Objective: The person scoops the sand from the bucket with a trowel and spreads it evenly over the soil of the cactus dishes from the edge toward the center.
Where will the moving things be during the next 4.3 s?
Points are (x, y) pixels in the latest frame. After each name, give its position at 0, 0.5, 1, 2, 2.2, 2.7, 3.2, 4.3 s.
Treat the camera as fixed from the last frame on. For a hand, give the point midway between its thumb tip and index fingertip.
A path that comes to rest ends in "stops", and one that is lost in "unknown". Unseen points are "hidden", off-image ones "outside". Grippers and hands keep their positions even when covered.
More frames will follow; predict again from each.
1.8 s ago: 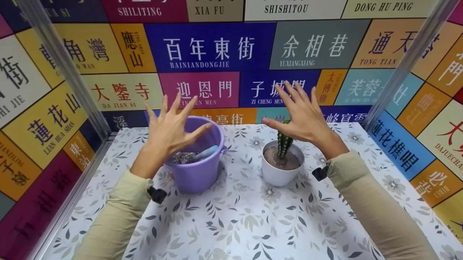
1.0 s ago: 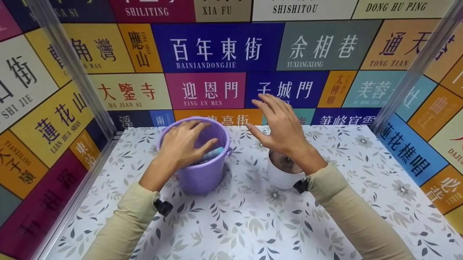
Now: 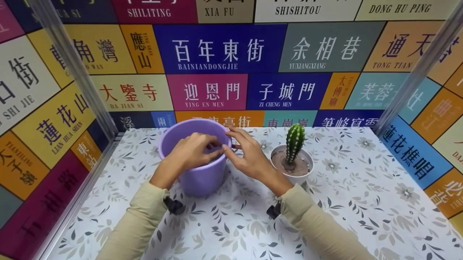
light blue trowel: (215, 155) (218, 153) (208, 144) (197, 154) (199, 153) (197, 153) (194, 156) (196, 159)
left hand: (227, 146) (226, 150) (218, 136) (196, 147) (192, 142) (194, 139) (191, 149) (199, 158)

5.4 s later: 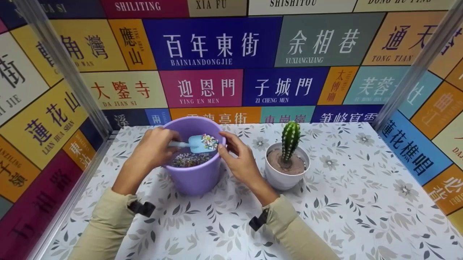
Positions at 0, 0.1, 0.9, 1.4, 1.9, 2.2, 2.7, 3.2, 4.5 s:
light blue trowel: (189, 144) (189, 144) (187, 138) (199, 136) (219, 140) (230, 141) (243, 147) (249, 149) (250, 144)
left hand: (184, 144) (184, 143) (181, 139) (194, 137) (216, 139) (228, 140) (240, 143) (244, 143) (243, 136)
right hand: (224, 136) (224, 136) (227, 137) (249, 155) (305, 150) (303, 144) (298, 151) stops

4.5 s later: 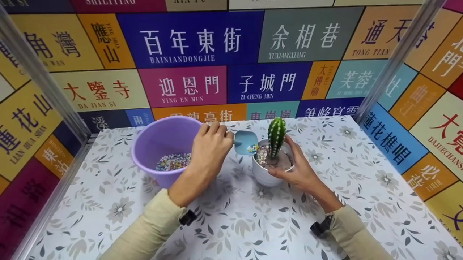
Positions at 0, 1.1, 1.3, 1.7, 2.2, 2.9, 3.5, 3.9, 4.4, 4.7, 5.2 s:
light blue trowel: (236, 142) (237, 138) (236, 136) (223, 132) (199, 131) (168, 140) (165, 145) (166, 147) (167, 152) (166, 155) (160, 155)
left hand: (229, 134) (229, 132) (227, 130) (212, 131) (194, 132) (165, 141) (158, 146) (158, 147) (161, 150) (160, 152) (156, 140)
right hand: (283, 148) (282, 148) (283, 149) (283, 149) (286, 141) (244, 152) (213, 149) (207, 142) (202, 141) (202, 142) (207, 139)

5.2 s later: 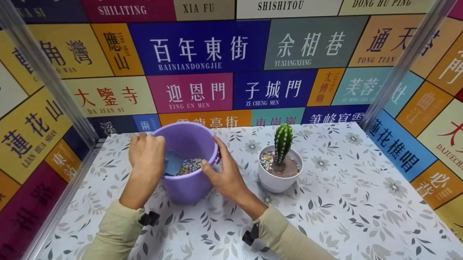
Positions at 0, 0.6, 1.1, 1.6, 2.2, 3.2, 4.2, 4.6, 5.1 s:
light blue trowel: (167, 160) (174, 168) (183, 161) (184, 160) (179, 153) (182, 149) (213, 155) (230, 158) (238, 160)
left hand: (164, 145) (175, 161) (181, 157) (181, 155) (175, 151) (177, 149) (209, 154) (227, 155) (236, 158)
right hand: (214, 145) (212, 146) (212, 145) (213, 145) (213, 145) (221, 157) (291, 163) (308, 146) (294, 159)

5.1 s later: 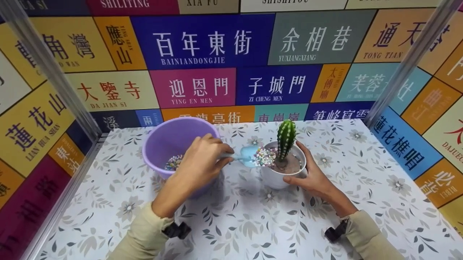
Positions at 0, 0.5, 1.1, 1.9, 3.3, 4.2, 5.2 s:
light blue trowel: (241, 156) (246, 159) (249, 160) (248, 155) (253, 162) (244, 147) (237, 142)
left hand: (238, 153) (247, 157) (250, 156) (239, 147) (254, 157) (238, 139) (228, 137)

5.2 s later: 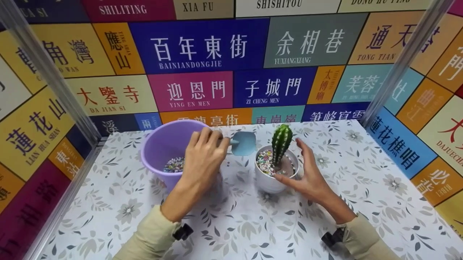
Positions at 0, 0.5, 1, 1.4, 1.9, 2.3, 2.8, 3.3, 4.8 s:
light blue trowel: (234, 143) (215, 141) (187, 142) (182, 144) (174, 152) (174, 163) (176, 164) (177, 167) (183, 154)
left hand: (225, 139) (211, 138) (183, 142) (176, 144) (171, 148) (171, 151) (177, 160) (180, 164) (183, 150)
right hand: (293, 153) (282, 152) (226, 149) (211, 144) stops

